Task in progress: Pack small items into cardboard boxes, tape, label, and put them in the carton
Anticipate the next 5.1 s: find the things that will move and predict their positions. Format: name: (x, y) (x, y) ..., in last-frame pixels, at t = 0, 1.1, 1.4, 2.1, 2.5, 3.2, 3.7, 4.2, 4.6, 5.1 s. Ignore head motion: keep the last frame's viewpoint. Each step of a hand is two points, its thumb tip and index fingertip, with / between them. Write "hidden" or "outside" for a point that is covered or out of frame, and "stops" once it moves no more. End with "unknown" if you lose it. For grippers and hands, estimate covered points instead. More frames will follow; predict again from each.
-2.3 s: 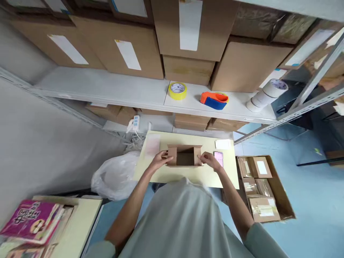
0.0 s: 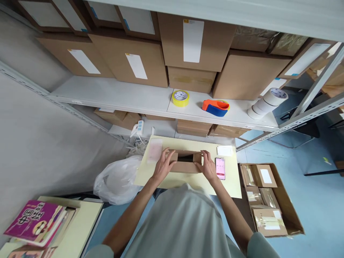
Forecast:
left hand: (175, 160)/(173, 150) (171, 166)/(179, 162) (170, 168)/(179, 163) (174, 169)/(182, 163) (172, 170)/(181, 166) (172, 158)/(168, 160) (174, 154)/(173, 155) (174, 154)/(173, 156) (177, 153)/(176, 154) (177, 152)/(177, 154)
right hand: (197, 160)/(200, 150) (196, 165)/(193, 164) (196, 167)/(191, 164) (190, 169)/(186, 163) (198, 170)/(193, 163) (198, 160)/(202, 164) (205, 155)/(204, 160) (205, 156)/(205, 161) (207, 156)/(207, 161) (207, 156)/(208, 161)

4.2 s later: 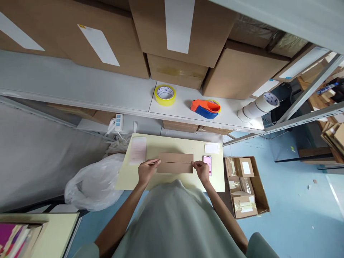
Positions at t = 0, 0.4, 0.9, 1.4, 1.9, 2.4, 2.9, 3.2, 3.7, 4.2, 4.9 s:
small brown cardboard box: (175, 163) (178, 162) (179, 162) (179, 161) (178, 162) (178, 162) (178, 162) (178, 162) (178, 162) (175, 160) (182, 161)
orange and blue tape dispenser: (205, 109) (205, 109) (205, 109) (205, 109) (204, 108) (198, 119) (177, 149) (175, 157) (168, 171) (173, 164) (174, 161)
left hand: (160, 160)/(158, 160) (162, 158)/(162, 158) (163, 158)/(162, 158) (163, 156)/(161, 154) (169, 128)/(170, 125) (158, 135)/(163, 131) (144, 151)/(150, 146) (140, 156)/(147, 156) (143, 161)/(149, 166) (151, 160)/(156, 161) (163, 158)/(164, 159)
right hand: (193, 161)/(192, 165) (195, 161)/(194, 165) (195, 161)/(195, 164) (197, 159)/(198, 162) (204, 116)/(209, 108) (193, 127)/(200, 117) (174, 157)/(176, 148) (170, 165)/(174, 157) (161, 179)/(175, 169) (167, 167)/(183, 170) (168, 163)/(182, 167)

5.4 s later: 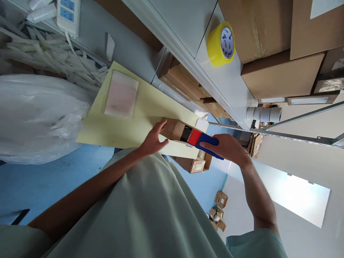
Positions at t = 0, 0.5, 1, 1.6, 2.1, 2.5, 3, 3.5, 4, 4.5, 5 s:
small brown cardboard box: (182, 133) (182, 134) (184, 136) (185, 136) (190, 137) (192, 139) (196, 139) (197, 139) (197, 138) (195, 138) (183, 138)
orange and blue tape dispenser: (204, 142) (203, 143) (202, 145) (203, 144) (210, 146) (202, 142) (199, 141) (206, 143) (209, 144) (203, 142) (192, 141)
left hand: (170, 138)/(167, 119) (181, 146)/(174, 122) (185, 143)/(190, 120) (180, 136)/(187, 121) (180, 137)/(188, 122) (179, 137)/(187, 124) (190, 137)/(193, 125) (192, 135)/(192, 123) (193, 135)/(191, 123) (191, 135)/(188, 122) (178, 135)/(176, 123)
right hand: (199, 143)/(214, 150) (198, 144)/(213, 152) (198, 147)/(212, 153) (198, 146)/(213, 153) (206, 147)/(216, 153) (201, 144)/(207, 145) (199, 142)/(201, 141) (207, 145)/(208, 145) (210, 145)/(212, 145) (203, 143)/(204, 142) (192, 141)/(192, 143)

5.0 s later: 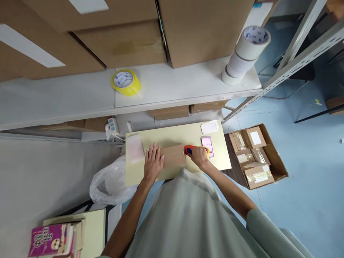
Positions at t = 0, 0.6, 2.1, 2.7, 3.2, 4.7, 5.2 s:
small brown cardboard box: (170, 156) (147, 174) (163, 160) (169, 152) (164, 149) (168, 153) (169, 154)
orange and blue tape dispenser: (196, 151) (168, 83) (170, 85) stops
left hand: (163, 156)/(160, 146) (156, 112)/(141, 83) (149, 161)/(153, 158) (155, 169)/(158, 164) (149, 151)/(149, 145) (146, 156)/(150, 155) (137, 150)/(130, 151)
right hand: (189, 152)/(194, 153) (171, 94)/(172, 86) unknown

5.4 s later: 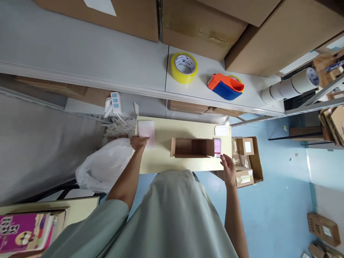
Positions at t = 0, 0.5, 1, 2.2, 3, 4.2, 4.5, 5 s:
pale pink flat packet: (147, 133) (151, 132) (196, 149) (194, 149) (190, 147) (190, 147) (190, 147) hidden
left hand: (151, 137)/(141, 136) (152, 137)/(148, 136) (184, 152)/(179, 151) (186, 151)/(190, 145) (173, 149)/(175, 146) (185, 157)/(186, 132) (183, 153)/(187, 136) (184, 147)/(185, 146)
right hand: (223, 157)/(222, 155) (219, 154)/(217, 152) (208, 154)/(207, 144) (213, 152)/(212, 150) (213, 148)/(211, 149) (203, 157)/(208, 137) (202, 154)/(205, 136) (202, 148)/(198, 147)

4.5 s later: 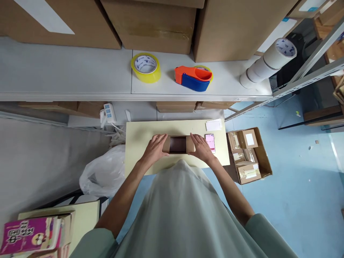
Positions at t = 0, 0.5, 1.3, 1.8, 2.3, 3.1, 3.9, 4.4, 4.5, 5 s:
orange and blue tape dispenser: (194, 78) (194, 78) (194, 78) (194, 78) (194, 78) (193, 80) (184, 115) (178, 142) (176, 145) (170, 156)
left hand: (168, 153)/(170, 135) (169, 147)/(171, 146) (173, 146)/(176, 147) (173, 146)/(175, 147) (165, 145)/(166, 145) (167, 107)/(166, 103) (141, 138)/(136, 127) (140, 150)/(146, 145) (140, 151)/(145, 150) (144, 155)/(149, 157)
right hand: (188, 152)/(188, 132) (189, 146)/(186, 146) (184, 146)/(182, 148) (186, 146)/(183, 148) (195, 145)/(192, 146) (194, 91)/(198, 79) (177, 126)/(183, 110) (172, 155)/(175, 141) (170, 157)/(174, 143) (163, 163)/(174, 158)

